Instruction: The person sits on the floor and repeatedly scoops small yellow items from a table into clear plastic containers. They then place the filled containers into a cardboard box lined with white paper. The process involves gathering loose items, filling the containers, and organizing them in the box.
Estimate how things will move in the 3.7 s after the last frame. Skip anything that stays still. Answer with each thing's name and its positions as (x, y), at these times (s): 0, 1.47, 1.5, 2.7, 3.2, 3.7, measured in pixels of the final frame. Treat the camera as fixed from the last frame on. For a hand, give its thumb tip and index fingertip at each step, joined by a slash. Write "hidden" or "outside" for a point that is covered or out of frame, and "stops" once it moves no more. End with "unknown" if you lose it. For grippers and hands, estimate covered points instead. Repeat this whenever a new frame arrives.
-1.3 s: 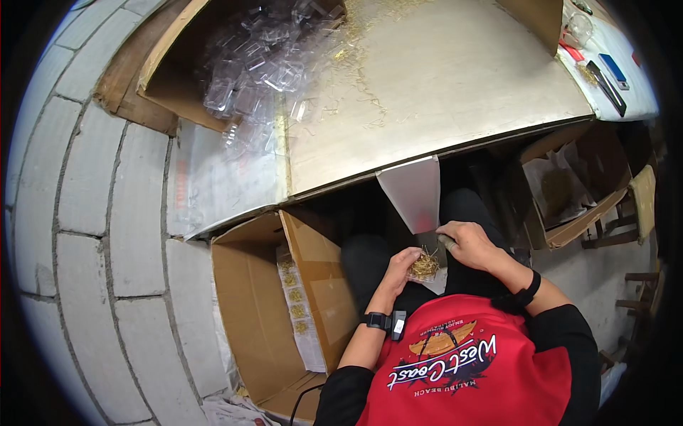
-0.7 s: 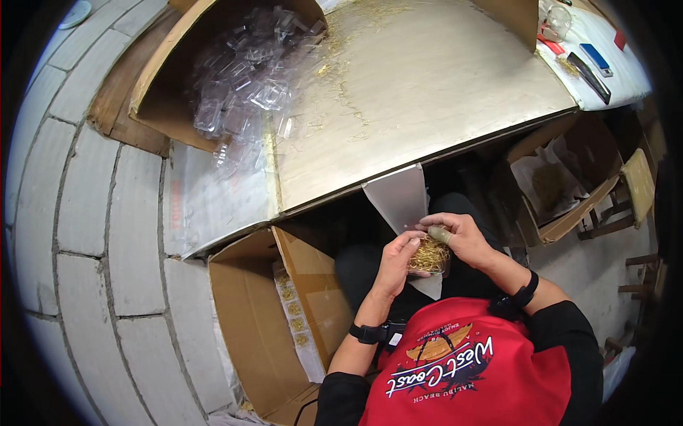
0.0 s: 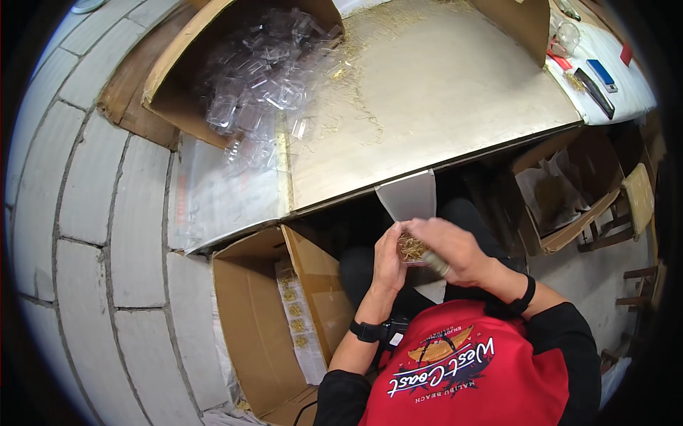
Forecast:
clear plastic container of gold clips: (413, 248) (419, 236) (419, 236) (411, 233) (411, 228) (412, 227)
left hand: (393, 224)/(413, 223) (404, 220)/(408, 216) (404, 220)/(408, 216) (396, 220)/(402, 215) (387, 224)/(402, 207) (408, 237)/(406, 209)
right hand: (429, 252)/(420, 227) (426, 212)/(421, 210) (425, 212)/(421, 211) (418, 247)/(412, 212) (432, 210)/(424, 201) (432, 213)/(426, 193)

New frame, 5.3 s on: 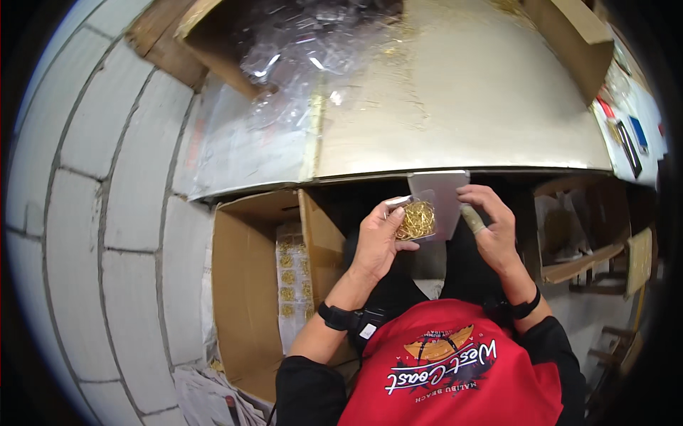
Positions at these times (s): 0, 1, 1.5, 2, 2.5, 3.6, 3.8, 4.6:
clear plastic container of gold clips: (415, 219) (336, 355) (358, 356) hidden hidden hidden hidden hidden
clear plastic container: hidden hidden hidden hidden hidden (322, 100) (342, 139) (433, 251)
bunch of gold paper clips: hidden hidden hidden outside outside (498, 68) (509, 77) (437, 181)
left hand: (397, 209)/(406, 200) (325, 351)/(328, 347) (346, 360)/(346, 364) (269, 326)/(273, 326) (269, 204)/(271, 199) (327, 105)/(325, 104) (339, 127)/(341, 123) (420, 223)/(438, 230)
right hand: (464, 212)/(461, 200) (479, 188)/(476, 183) (457, 226)/(456, 221) (486, 99)/(485, 92) (460, 16)/(471, 12) (463, 122)/(465, 101) (465, 122)/(471, 101) (443, 188)/(442, 163)

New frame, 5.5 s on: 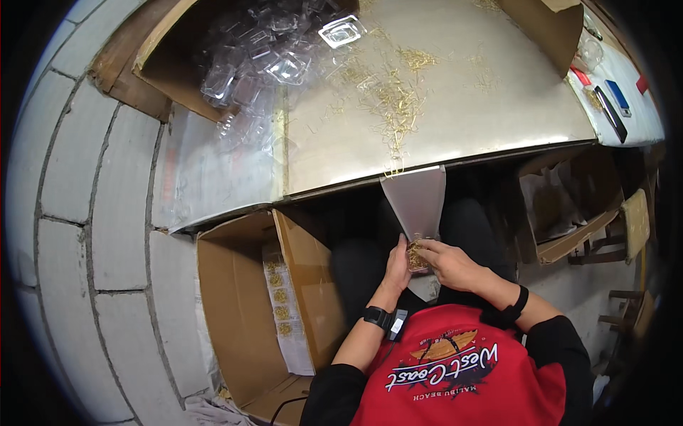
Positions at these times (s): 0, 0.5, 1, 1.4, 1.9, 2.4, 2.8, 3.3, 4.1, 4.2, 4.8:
clear plastic container: (418, 260) (414, 264) (414, 252) (411, 253) (425, 262) (425, 264) (413, 256) (411, 258) (412, 251) (415, 249) (434, 248)
bunch of gold paper clips: (417, 257) (419, 266) (420, 261) (421, 257) (435, 263) (431, 266) (415, 258) (413, 259) (417, 254) (424, 252) (460, 246)
left hand: (401, 236)/(421, 237) (400, 236)/(420, 245) (385, 224)/(411, 229) (387, 228)/(412, 236) (410, 246)/(426, 235) (398, 233)/(425, 242) (396, 234)/(412, 233) (401, 244)/(406, 237) (401, 241)/(404, 232) (404, 240)/(407, 231) (426, 236)/(426, 227)
right hand: (435, 261)/(419, 250) (420, 260)/(413, 228) (409, 280)/(404, 242) (437, 225)/(430, 209) (430, 247)/(426, 235) (427, 243)/(423, 237) (431, 259)/(426, 242) (435, 255)/(424, 237) (444, 238)/(440, 212) (445, 228)/(441, 213) (457, 237)/(458, 233)

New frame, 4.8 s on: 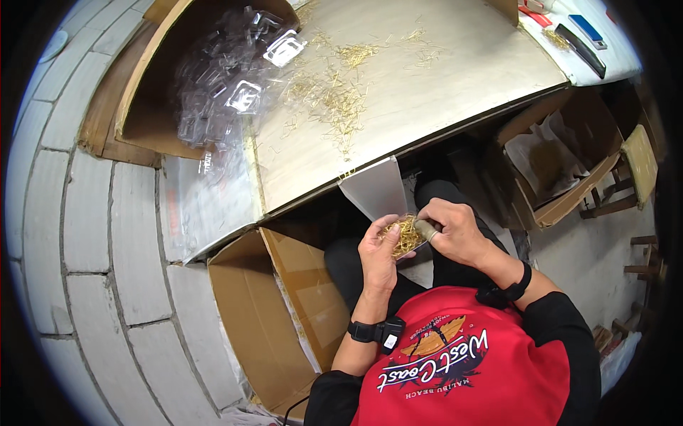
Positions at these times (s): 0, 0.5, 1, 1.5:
clear plastic container: (404, 236) (401, 239) (344, 238) (281, 324)
bunch of gold paper clips: (404, 236) (400, 238) (343, 238) (281, 324)
left hand: (395, 226)/(396, 217) (373, 226)/(394, 218) (306, 223)/(335, 221) (271, 327)/(272, 324)
right hand: (424, 223)/(424, 218) (423, 211)/(420, 209) (413, 202)/(403, 194) (432, 195)/(429, 190)

